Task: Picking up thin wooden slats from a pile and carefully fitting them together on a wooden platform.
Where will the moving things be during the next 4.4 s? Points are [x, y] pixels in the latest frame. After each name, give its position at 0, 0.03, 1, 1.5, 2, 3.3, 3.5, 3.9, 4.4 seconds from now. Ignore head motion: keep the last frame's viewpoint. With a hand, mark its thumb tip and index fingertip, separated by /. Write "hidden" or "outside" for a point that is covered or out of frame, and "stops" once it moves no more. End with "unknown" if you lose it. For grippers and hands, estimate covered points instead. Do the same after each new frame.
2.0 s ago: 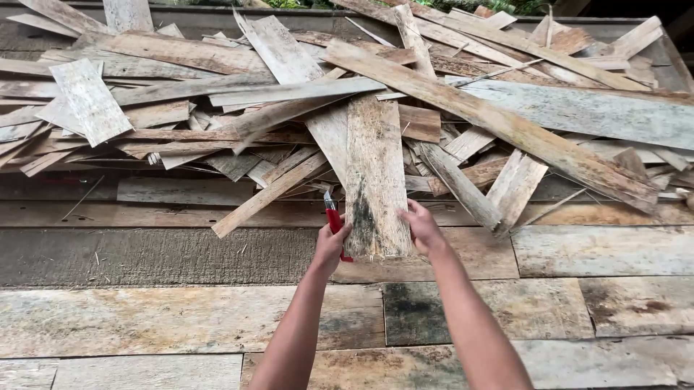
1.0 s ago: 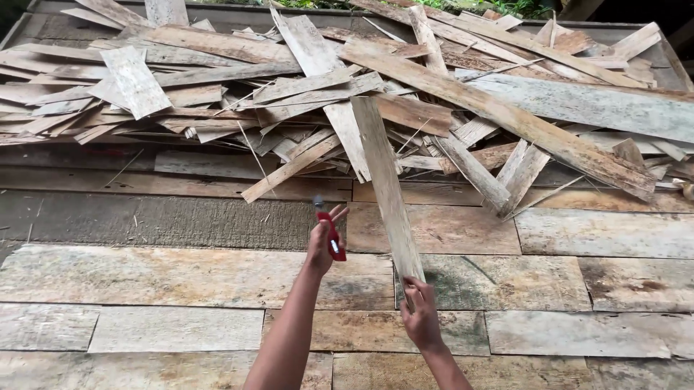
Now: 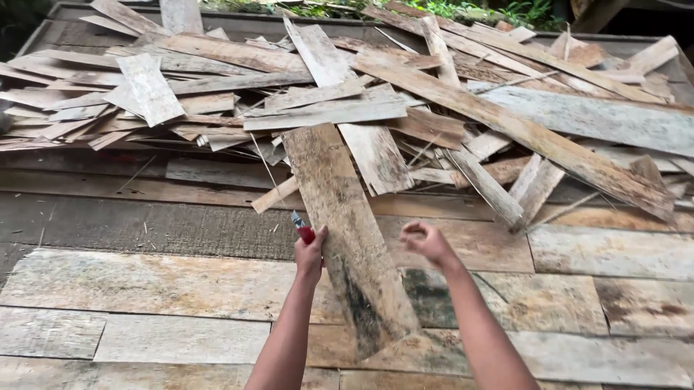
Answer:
wide wooden slat with dark stain: [349, 238] [345, 237] [328, 220] [359, 244] [394, 297] [400, 241] [399, 242] [401, 239] [404, 237]
red utility knife: [305, 231] [302, 232] [294, 222] [283, 256] [279, 265] [308, 232] [308, 233] [309, 232] [307, 237]
short pale wood scrap: [535, 190] [535, 190] [535, 190] [535, 190] [535, 190] [533, 183] [541, 184] [545, 189] [598, 70]
thin wooden stick: [564, 211] [564, 211] [564, 211] [564, 211] [564, 211] [560, 190] [559, 187] [569, 187] [637, 125]
left hand: [326, 227]/[324, 237] [323, 227]/[322, 236] [307, 215]/[310, 224] [290, 242]/[288, 242] [295, 274]/[287, 273] [323, 241]/[306, 229] [319, 243]/[306, 229] [326, 239]/[309, 227] [314, 242]/[308, 237]
right hand: [403, 242]/[404, 230] [402, 227]/[403, 217] [374, 232]/[371, 217] [454, 282]/[460, 275] [494, 276]/[498, 273] [516, 226]/[517, 221] [545, 220]/[548, 215] [564, 225]/[566, 220] [584, 128]/[583, 143]

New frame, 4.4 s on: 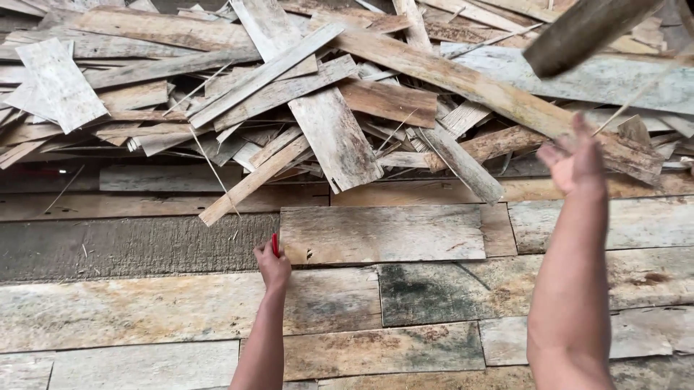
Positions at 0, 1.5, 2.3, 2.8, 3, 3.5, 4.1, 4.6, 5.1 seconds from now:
wide wooden slat with dark stain: [382, 234] [383, 234] [385, 246] [331, 302] [291, 325] [134, 378] outside outside outside
red utility knife: [275, 245] [278, 252] [262, 262] [183, 333] [135, 352] outside outside outside outside
short pale wood scrap: [591, 32] [529, 104] [529, 104] [529, 104] [529, 104] hidden hidden hidden hidden
thin wooden stick: [634, 97] [580, 171] [518, 138] [518, 138] [518, 138] hidden hidden hidden hidden
left hand: [283, 249]/[277, 243] [294, 257]/[280, 251] [278, 263]/[265, 255] [204, 328]/[191, 311] [157, 345]/[145, 328] outside outside outside outside
right hand: [576, 109]/[573, 122] [546, 185]/[546, 186] [484, 250]/[500, 245] [450, 303]/[448, 299] [416, 328]/[416, 321] [288, 347]/[290, 349] [147, 330]/[147, 337] [16, 278]/[21, 277] [6, 264]/[9, 261]

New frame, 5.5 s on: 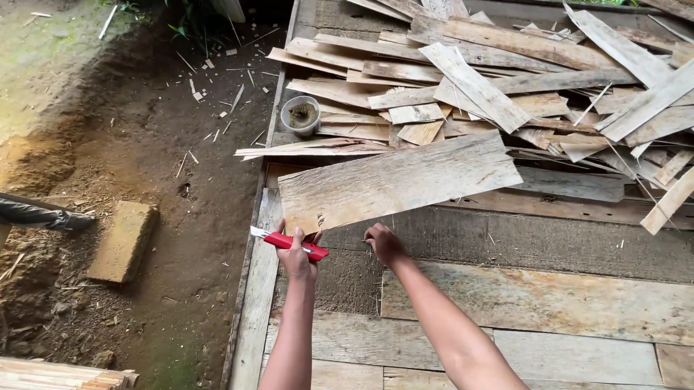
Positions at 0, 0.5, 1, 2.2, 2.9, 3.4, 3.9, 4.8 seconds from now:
wide wooden slat with dark stain: [399, 182] [398, 187] [396, 199] [389, 230] [389, 220] [383, 224] stops
red utility knife: [290, 243] [292, 243] [286, 246] [287, 243] [274, 232] [278, 231] [288, 238] [285, 242]
left hand: [297, 228]/[280, 220] [299, 229]/[284, 222] [296, 231]/[280, 223] [304, 251]/[288, 236] [296, 225]/[273, 218] [284, 240]/[283, 223] [291, 250]/[292, 236] [292, 249]/[293, 247]
right hand: [366, 241]/[367, 240] [386, 232]/[392, 228] [382, 264]/[388, 270] [473, 258]/[487, 248] [491, 247]/[494, 233] [487, 240]/[492, 232] [471, 251]/[481, 242] [470, 245]/[481, 235]

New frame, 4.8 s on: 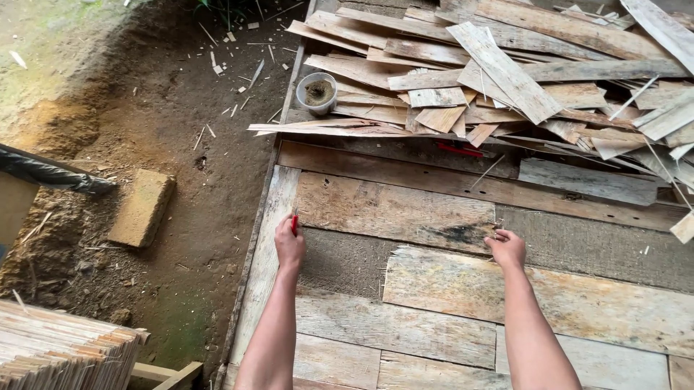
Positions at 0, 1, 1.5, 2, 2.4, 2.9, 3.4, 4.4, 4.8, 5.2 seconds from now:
red utility knife: [294, 223] [314, 228] [375, 262] [377, 262] [372, 260] stops
long pale slat with orange patches: [564, 302] [564, 302] [578, 306] [582, 306] [578, 304] [578, 304] stops
left hand: [300, 231]/[302, 228] [311, 234]/[315, 228] [375, 271]/[378, 263] [380, 274]/[379, 258] [376, 271]/[377, 261] [379, 273]/[382, 262] [380, 270]/[382, 260] [378, 264]/[379, 255] stops
right hand: [483, 241]/[496, 231] [489, 251]/[497, 242] [461, 288]/[472, 263] [470, 290]/[482, 260] [475, 285]/[485, 257] [479, 277]/[485, 258] [480, 277]/[486, 260] [482, 251]/[486, 246] stops

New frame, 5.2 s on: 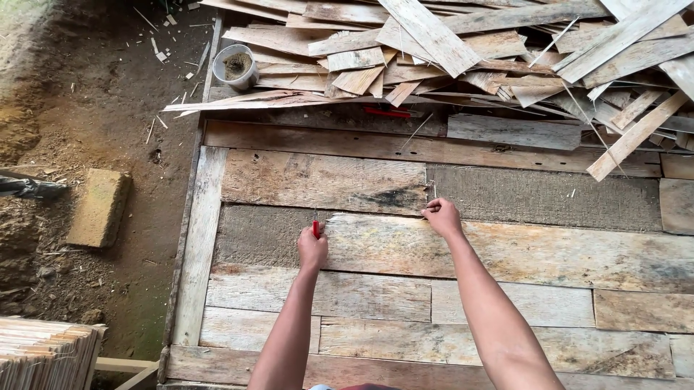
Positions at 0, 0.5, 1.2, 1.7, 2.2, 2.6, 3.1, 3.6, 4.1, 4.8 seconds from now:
red utility knife: [316, 227] [318, 227] [318, 226] [322, 231] [323, 283] [318, 290] [316, 294] [317, 296] [378, 300] [426, 295]
left hand: [322, 237]/[324, 226] [325, 237]/[327, 224] [326, 235]/[328, 223] [325, 239]/[331, 226] [328, 300]/[330, 271] [322, 312]/[327, 275] [320, 314]/[327, 277] [321, 315]/[328, 277] [376, 306]/[384, 291] [427, 302]/[429, 289]
right hand: [423, 214]/[426, 208] [424, 215]/[427, 209] [423, 216]/[426, 208] [423, 218]/[427, 213] [429, 290]/[430, 284] [430, 301]/[432, 295] [432, 299]/[430, 293] [430, 301]/[430, 294] [462, 319]/[461, 311] [575, 317]/[584, 300]

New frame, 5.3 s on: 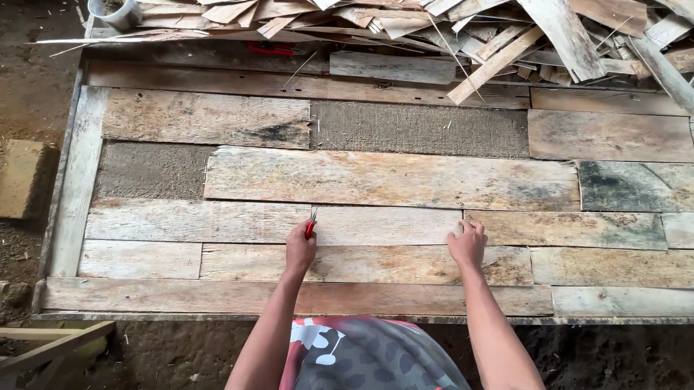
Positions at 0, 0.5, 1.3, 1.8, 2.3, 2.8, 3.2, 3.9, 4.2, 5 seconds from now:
right hand: [450, 235]/[459, 223] [448, 233]/[459, 225] [451, 233]/[456, 227] [450, 218]/[449, 208] [450, 220]/[449, 210] [448, 221]/[449, 210] [443, 228]/[447, 215] [442, 233]/[452, 218] [443, 231]/[456, 217] [462, 236]/[467, 219]

